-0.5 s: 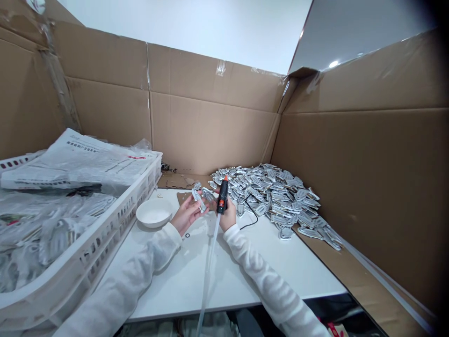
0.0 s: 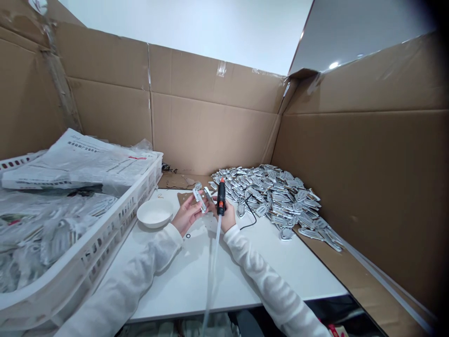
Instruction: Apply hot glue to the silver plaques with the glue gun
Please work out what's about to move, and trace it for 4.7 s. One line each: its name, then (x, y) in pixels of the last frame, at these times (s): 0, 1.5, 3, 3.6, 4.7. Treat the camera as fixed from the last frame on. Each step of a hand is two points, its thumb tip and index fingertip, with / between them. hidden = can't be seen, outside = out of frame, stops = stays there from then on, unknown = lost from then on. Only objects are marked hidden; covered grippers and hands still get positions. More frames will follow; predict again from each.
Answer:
black and orange hot glue gun: (221, 197) (217, 199) (217, 200) (217, 201) (238, 206)
left hand: (202, 202)/(201, 190) (205, 203)/(202, 196) (205, 204)/(202, 198) stops
right hand: (211, 204)/(212, 200) (204, 207)/(205, 202) (205, 207)/(206, 204) (205, 207)/(206, 204) (233, 198)/(234, 200)

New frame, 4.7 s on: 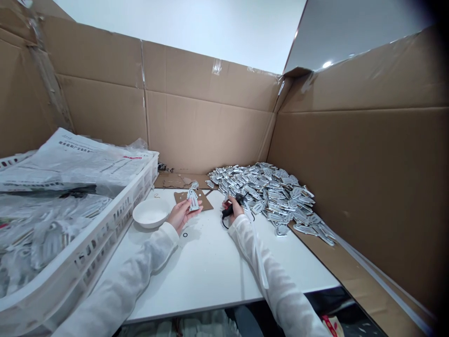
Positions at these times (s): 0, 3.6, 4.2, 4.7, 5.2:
black and orange hot glue gun: (235, 204) (307, 201) (282, 193) (289, 185) (329, 190)
silver arched plaque: (193, 198) (292, 194) (261, 189) (244, 186) (262, 219)
left hand: (192, 200)/(197, 200) (258, 198)/(254, 197) (262, 186)/(257, 185) (247, 189)/(245, 188) (254, 223)/(262, 217)
right hand: (229, 197)/(230, 198) (299, 186)/(295, 188) (273, 186)/(275, 189) (275, 180)/(276, 182) (313, 179)/(314, 182)

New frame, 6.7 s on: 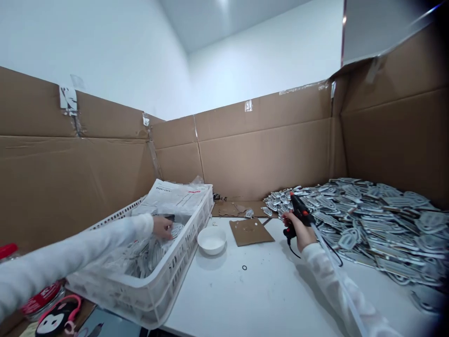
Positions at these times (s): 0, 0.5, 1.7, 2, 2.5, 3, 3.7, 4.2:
black and orange hot glue gun: (300, 211) (301, 215) (286, 216) (285, 218) (279, 221) stops
small clear plastic bag: (175, 229) (177, 212) (257, 255) hidden hidden hidden hidden hidden
small clear plastic bag: hidden hidden hidden hidden hidden hidden (179, 209) (249, 243)
left hand: (176, 233)/(170, 229) (177, 208)/(173, 209) (253, 266)/(252, 266) (251, 238)/(250, 240) unknown
right hand: (284, 212)/(286, 215) (284, 215)/(289, 217) (276, 218)/(276, 221) (274, 220)/(275, 223) (269, 226)/(272, 227) stops

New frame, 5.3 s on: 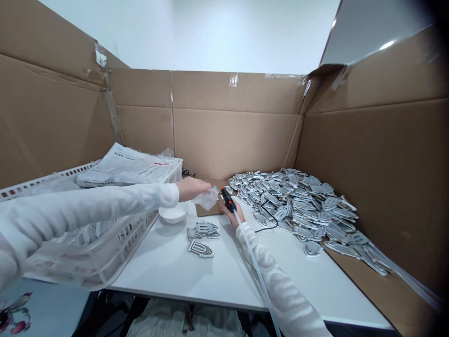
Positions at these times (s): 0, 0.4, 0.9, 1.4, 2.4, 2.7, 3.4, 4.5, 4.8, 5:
black and orange hot glue gun: (229, 201) (227, 203) (228, 203) (227, 203) (224, 204) (223, 204) (222, 205) stops
small clear plastic bag: hidden hidden (89, 209) (91, 188) (215, 230) (211, 230) (212, 221) hidden hidden hidden
small clear plastic bag: hidden hidden hidden hidden hidden hidden hidden (92, 212) (88, 206) (113, 183)
left hand: (205, 189)/(206, 191) (93, 161)/(90, 160) (102, 199)/(93, 200) (113, 174)/(111, 182) (211, 230)/(223, 227) (213, 234)/(226, 227) (217, 210)/(214, 213) (92, 209)/(92, 207) (99, 205)/(97, 199) (119, 174)/(123, 177)
right hand: (221, 205)/(225, 205) (220, 208)/(225, 208) (221, 209)/(226, 209) (221, 207)/(226, 208) (220, 210)/(223, 208) (220, 211)/(222, 208) (222, 213)/(220, 209) (217, 213)/(223, 214) stops

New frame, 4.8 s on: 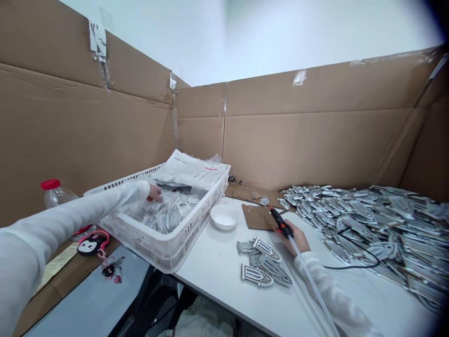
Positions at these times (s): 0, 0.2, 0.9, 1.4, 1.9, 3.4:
black and orange hot glue gun: (281, 224) (280, 224) (277, 220) (290, 215) (298, 214) hidden
small clear plastic bag: (159, 198) (177, 182) (255, 210) (266, 224) (269, 224) (277, 223)
left hand: (166, 199)/(164, 194) (182, 175)/(184, 177) (269, 205)/(264, 204) (274, 217)/(269, 216) (265, 209)/(263, 212) (273, 209)/(280, 213)
right hand: (275, 228)/(281, 231) (275, 229)/(280, 230) (275, 228)/(276, 226) (279, 218)/(283, 220) (283, 217)/(287, 218) unknown

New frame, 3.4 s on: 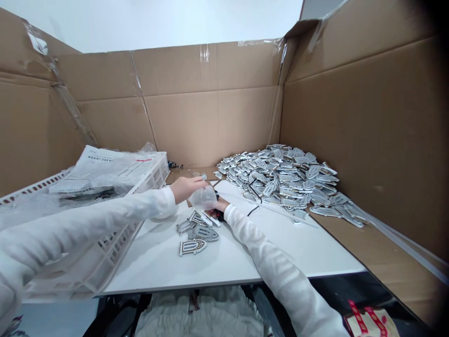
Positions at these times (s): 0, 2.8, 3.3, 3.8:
black and orange hot glue gun: hidden (224, 183) (226, 183) (216, 180)
silver arched plaque: hidden (214, 193) (210, 185) (198, 185)

